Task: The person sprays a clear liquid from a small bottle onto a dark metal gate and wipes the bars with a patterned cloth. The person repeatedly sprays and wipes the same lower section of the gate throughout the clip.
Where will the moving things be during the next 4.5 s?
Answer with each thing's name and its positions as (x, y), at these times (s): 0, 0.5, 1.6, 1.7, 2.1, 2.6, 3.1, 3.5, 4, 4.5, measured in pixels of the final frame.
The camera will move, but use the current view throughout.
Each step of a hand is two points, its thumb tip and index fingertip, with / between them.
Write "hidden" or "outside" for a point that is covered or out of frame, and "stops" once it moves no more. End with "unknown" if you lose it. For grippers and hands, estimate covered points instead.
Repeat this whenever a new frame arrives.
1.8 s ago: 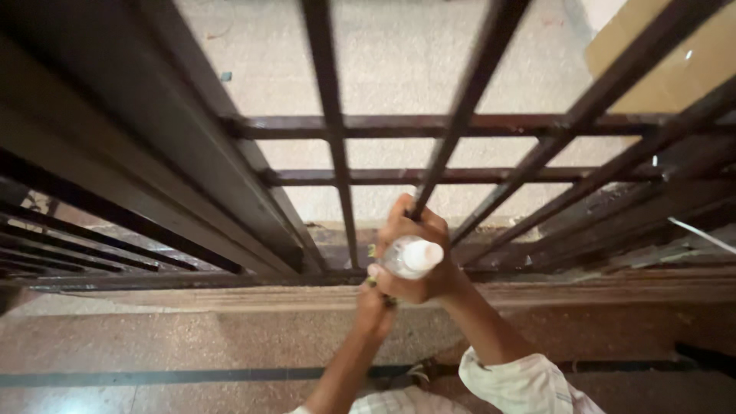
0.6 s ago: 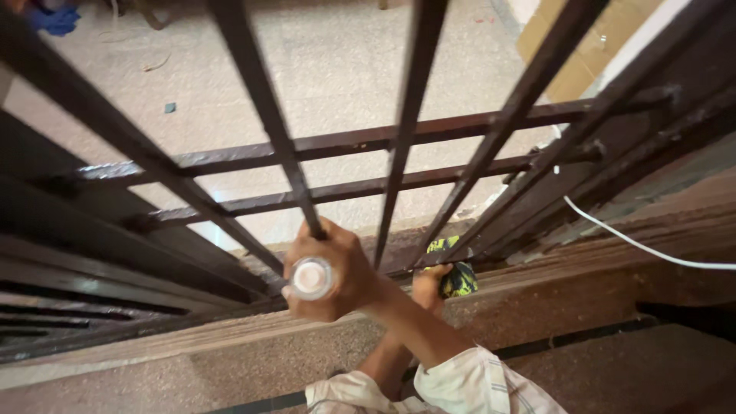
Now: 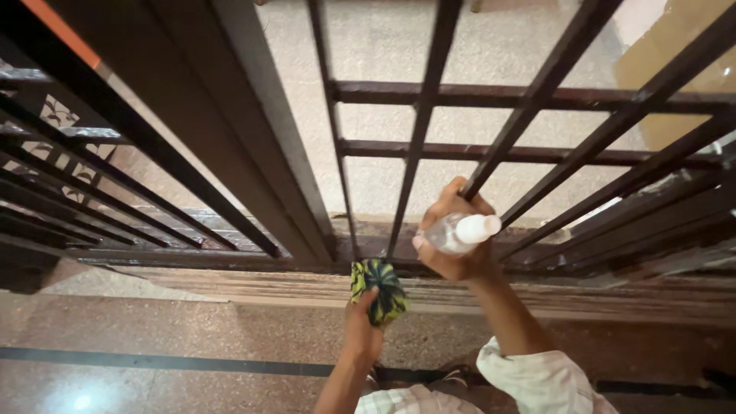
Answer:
green and black patterned cloth: (378, 289) (366, 303) (392, 290) (395, 307) (376, 321) (379, 333) (338, 302) (383, 252) (388, 247) (387, 246)
left hand: (378, 294)/(377, 279) (361, 310)/(361, 297) (381, 314)/(392, 289) (386, 320)/(386, 299) (372, 323)/(377, 316) (377, 335)/(381, 328) (353, 307)/(340, 290) (380, 266)/(385, 243) (388, 265)/(391, 240) (388, 273)/(390, 244)

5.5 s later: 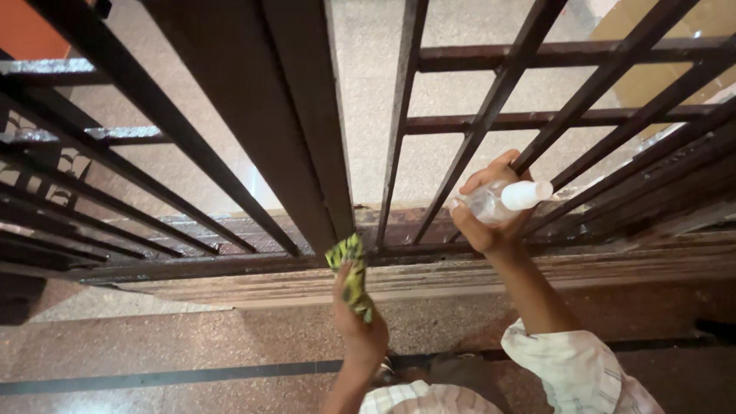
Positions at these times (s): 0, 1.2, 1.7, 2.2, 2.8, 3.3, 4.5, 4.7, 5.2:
green and black patterned cloth: (351, 274) (369, 235) stops
left hand: (361, 292)/(355, 269) (368, 267)/(364, 229) (371, 264)/(367, 230) (371, 264)/(367, 229) (369, 266)/(358, 225) (368, 269)/(361, 230) stops

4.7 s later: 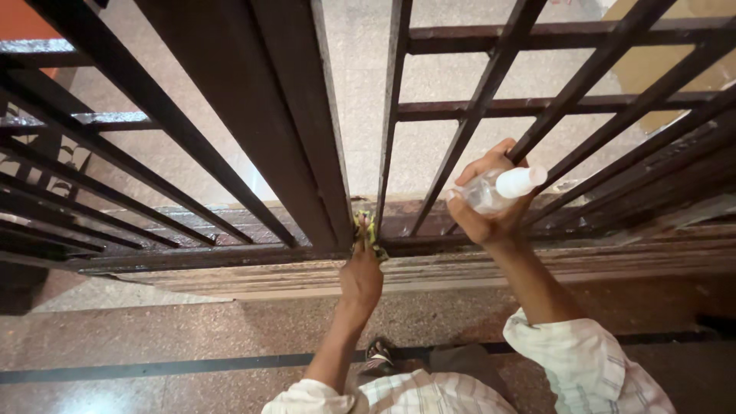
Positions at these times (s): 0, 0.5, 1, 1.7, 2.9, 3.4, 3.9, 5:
green and black patterned cloth: (366, 232) (365, 228) (364, 232) (365, 229) (368, 234) (368, 246) (367, 256) (364, 238)
left hand: (368, 262)/(361, 223) (365, 261)/(359, 222) (365, 263)/(360, 226) (362, 258)/(359, 219) (369, 257)/(362, 221) (368, 269)/(365, 228) (367, 282)/(362, 241) (369, 266)/(358, 231)

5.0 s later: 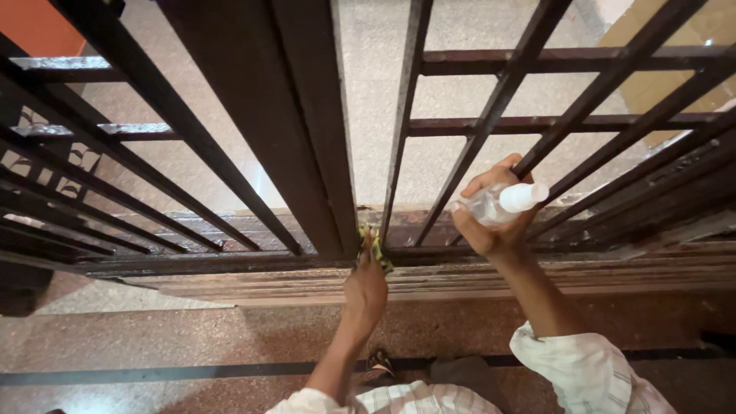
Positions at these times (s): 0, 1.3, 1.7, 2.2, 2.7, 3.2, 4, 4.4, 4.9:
small clear spray bottle: (500, 202) (479, 190) (491, 200) (479, 201) (485, 202) (492, 193) (499, 201) stops
right hand: (462, 206)/(475, 198) (457, 195)/(469, 181) (464, 201)/(496, 157) (458, 200)/(471, 186) (461, 201)/(479, 174) (463, 194)/(495, 159) (468, 204)/(481, 195) stops

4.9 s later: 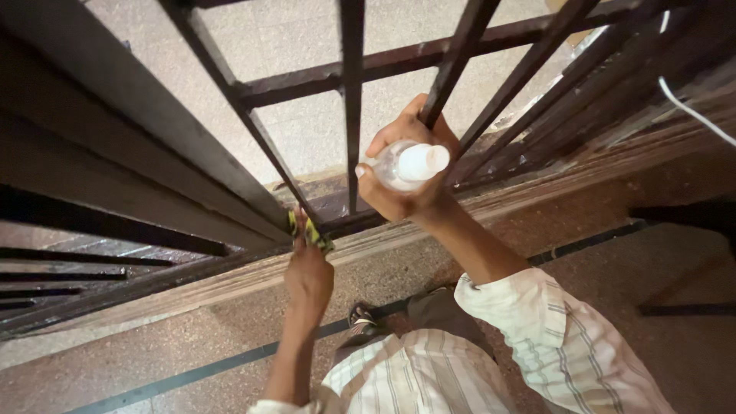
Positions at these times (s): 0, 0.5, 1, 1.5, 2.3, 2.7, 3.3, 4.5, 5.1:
small clear spray bottle: (408, 164) (409, 159) (413, 163) (412, 167) (418, 168) (414, 168) (413, 166) (408, 182) (396, 209)
green and black patterned cloth: (308, 229) (315, 236) (312, 224) (306, 217) (315, 224) (330, 283) (369, 298) (328, 249) (458, 179)
left hand: (312, 260)/(302, 215) (321, 271)/(309, 227) (318, 252)/(307, 213) (317, 246)/(308, 222) (319, 256)/(309, 214) (318, 287)/(330, 273) (361, 302)/(369, 292) (340, 252)/(325, 244) (473, 204)/(465, 183)
right hand: (370, 168)/(383, 155) (371, 166)/(384, 154) (377, 170)/(387, 158) (373, 169)/(385, 150) (380, 174)/(388, 149) (378, 175)/(388, 162) (374, 172)/(385, 162) (371, 177)/(379, 159) (362, 216)/(369, 187)

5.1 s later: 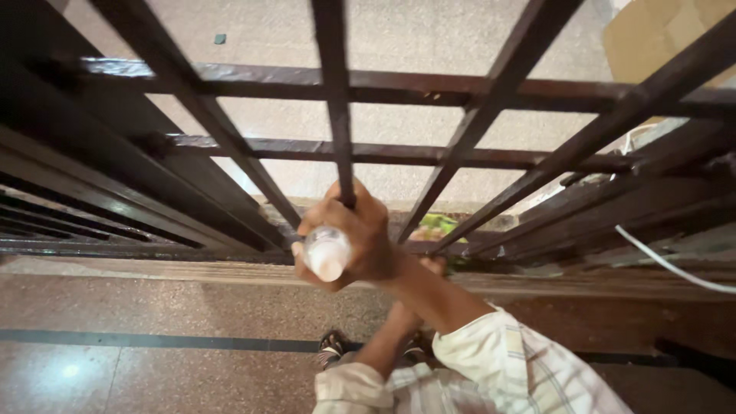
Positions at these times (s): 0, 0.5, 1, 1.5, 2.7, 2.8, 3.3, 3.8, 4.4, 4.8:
small clear spray bottle: (327, 252) (334, 251) (353, 238) (332, 237) (332, 245) (334, 244) (332, 245) (345, 248) (335, 241) (312, 242)
green and black patterned cloth: (438, 235) (477, 235) (331, 228) (422, 244) (430, 235) (431, 234) (469, 254) (352, 290) (349, 280) (472, 245)
left hand: (446, 263)/(442, 241) (474, 280)/(478, 253) (334, 271)/(339, 249) (410, 246)/(409, 227) (388, 251)/(388, 237) (422, 257)/(429, 240) (456, 277)/(469, 258) (340, 289)/(345, 286) (358, 261)/(356, 254) (472, 259)/(468, 254)
right hand: (293, 249)/(307, 225) (305, 241)/(318, 223) (336, 222)/(347, 181) (308, 225)/(318, 213) (309, 226)/(323, 216) (310, 226)/(324, 216) (306, 222)/(320, 212) (325, 226)/(324, 210) (306, 225)/(318, 216) (287, 230)/(305, 212)

